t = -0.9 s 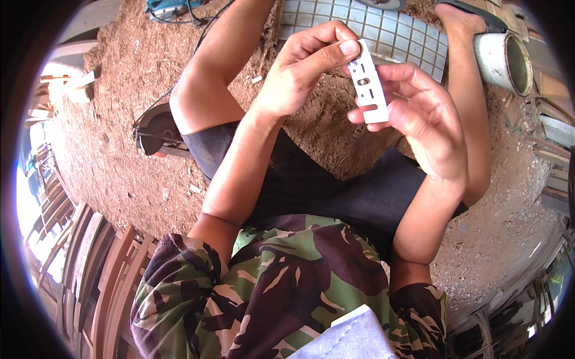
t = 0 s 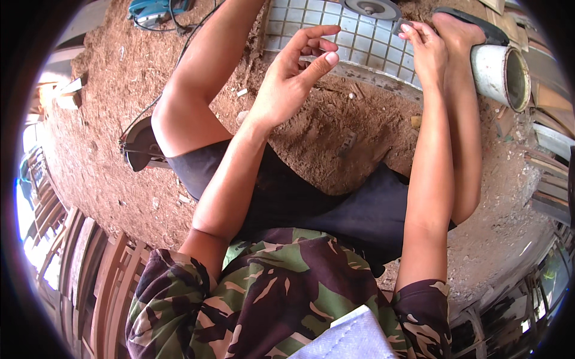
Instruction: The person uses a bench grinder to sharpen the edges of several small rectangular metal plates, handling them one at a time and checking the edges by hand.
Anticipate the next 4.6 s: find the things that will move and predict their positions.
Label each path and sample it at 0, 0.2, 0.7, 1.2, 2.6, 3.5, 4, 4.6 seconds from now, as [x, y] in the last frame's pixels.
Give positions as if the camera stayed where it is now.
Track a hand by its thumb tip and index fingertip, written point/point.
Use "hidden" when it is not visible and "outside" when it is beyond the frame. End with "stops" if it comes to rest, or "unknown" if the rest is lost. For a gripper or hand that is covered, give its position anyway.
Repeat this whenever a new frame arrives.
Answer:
small slotted rectangular metal plate: [407, 25] [408, 22] [406, 21] [408, 18] [408, 17] [406, 17] [412, 27] [435, 115]
left hand: [335, 57]/[337, 33] [336, 57]/[339, 34] [335, 55]/[339, 33] [335, 56]/[339, 33] [334, 56]/[339, 35] [333, 55]/[338, 35] [336, 57]/[342, 39] [394, 152]/[391, 135]
right hand: [405, 27]/[406, 26] [408, 22]/[408, 21] [409, 22]/[411, 21] [418, 21]/[417, 19] [412, 17]/[412, 14] [417, 22]/[415, 19] [415, 31]/[415, 30] [420, 137]/[424, 141]

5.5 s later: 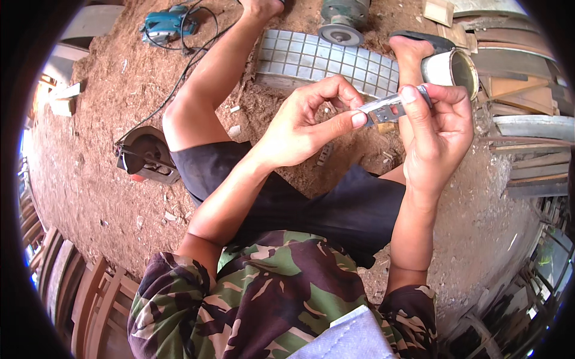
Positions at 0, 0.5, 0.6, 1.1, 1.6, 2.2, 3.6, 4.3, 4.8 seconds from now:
small slotted rectangular metal plate: [392, 107] [386, 104] [378, 102] [367, 100] [366, 101] [419, 76] [385, 34] [319, 55] [317, 50]
left hand: [363, 121]/[360, 113] [355, 108]/[351, 107] [352, 102]/[349, 100] [344, 95]/[343, 92] [344, 91]/[344, 91] [344, 84]/[347, 79] [324, 83]/[320, 83] [311, 51]/[307, 49] [304, 49]/[297, 48]
right hand: [407, 93]/[427, 87] [420, 90]/[421, 96] [412, 90]/[414, 98] [390, 88]/[402, 101] [387, 92]/[402, 105] [434, 75]/[434, 68] [396, 40]/[394, 34] [332, 57]/[334, 56] [330, 52]/[332, 52]

